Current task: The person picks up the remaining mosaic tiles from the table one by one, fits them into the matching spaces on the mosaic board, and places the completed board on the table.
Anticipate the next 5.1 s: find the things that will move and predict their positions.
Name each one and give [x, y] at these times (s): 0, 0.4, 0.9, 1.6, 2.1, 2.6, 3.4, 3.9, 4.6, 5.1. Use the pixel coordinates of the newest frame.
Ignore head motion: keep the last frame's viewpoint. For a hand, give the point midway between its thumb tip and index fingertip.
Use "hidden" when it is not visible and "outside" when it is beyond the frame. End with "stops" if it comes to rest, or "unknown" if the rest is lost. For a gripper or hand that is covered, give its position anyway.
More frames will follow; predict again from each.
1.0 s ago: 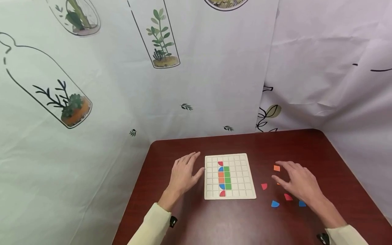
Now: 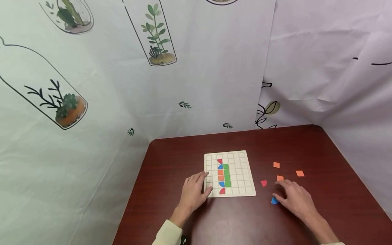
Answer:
blue quarter-circle tile: [274, 201] [274, 201] [275, 200] [275, 201] [274, 198] [266, 187] [246, 179] [241, 180] [236, 182] [235, 182]
left hand: [208, 182] [213, 190] [213, 194] stops
right hand: [275, 194] [275, 200] [274, 205] [274, 206] [274, 204] [263, 190] [247, 180] [241, 179] [236, 181] [235, 181]

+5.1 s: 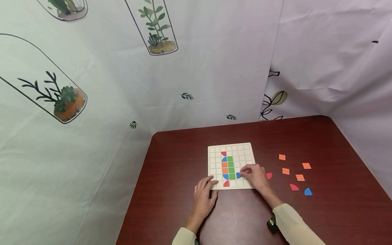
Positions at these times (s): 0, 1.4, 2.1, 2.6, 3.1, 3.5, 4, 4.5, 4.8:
right hand: [239, 175] [241, 173] [259, 170] [271, 172] [270, 175] [269, 176] stops

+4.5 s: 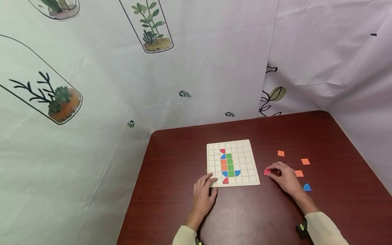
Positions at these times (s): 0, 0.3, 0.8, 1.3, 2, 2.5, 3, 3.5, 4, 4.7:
red quarter-circle tile: [267, 172] [267, 172] [265, 173] [265, 172] [261, 169] [257, 169] [254, 169] [251, 171] [246, 174] [241, 177]
right hand: [267, 175] [267, 175] [267, 175] [266, 173] [260, 170] [256, 171] [252, 170] [249, 172] [245, 176] [241, 178]

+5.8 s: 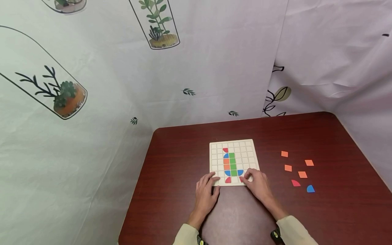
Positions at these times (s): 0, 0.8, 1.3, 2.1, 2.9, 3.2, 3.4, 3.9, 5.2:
right hand: [242, 181] [241, 183] [241, 183] [264, 167] [289, 164] [290, 166] [290, 167] [290, 169] [288, 171]

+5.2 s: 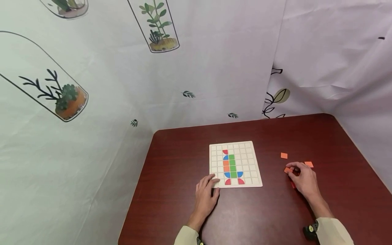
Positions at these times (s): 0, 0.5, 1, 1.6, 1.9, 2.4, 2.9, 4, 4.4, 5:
orange square tile: [287, 170] [286, 169] [283, 169] [270, 169] [261, 172] [246, 177] [238, 180] [234, 181] stops
right hand: [288, 172] [286, 172] [284, 169] [272, 168] [262, 170] [246, 176] [237, 178] [233, 179] stops

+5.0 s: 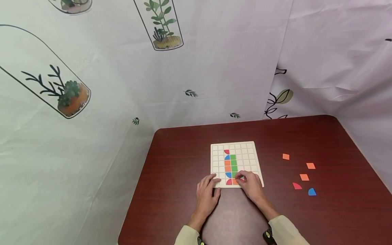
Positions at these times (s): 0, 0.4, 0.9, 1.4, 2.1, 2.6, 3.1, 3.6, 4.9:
right hand: [234, 181] [234, 181] [236, 179] [234, 182] [236, 180] [243, 173] [256, 168] [272, 172] [308, 172]

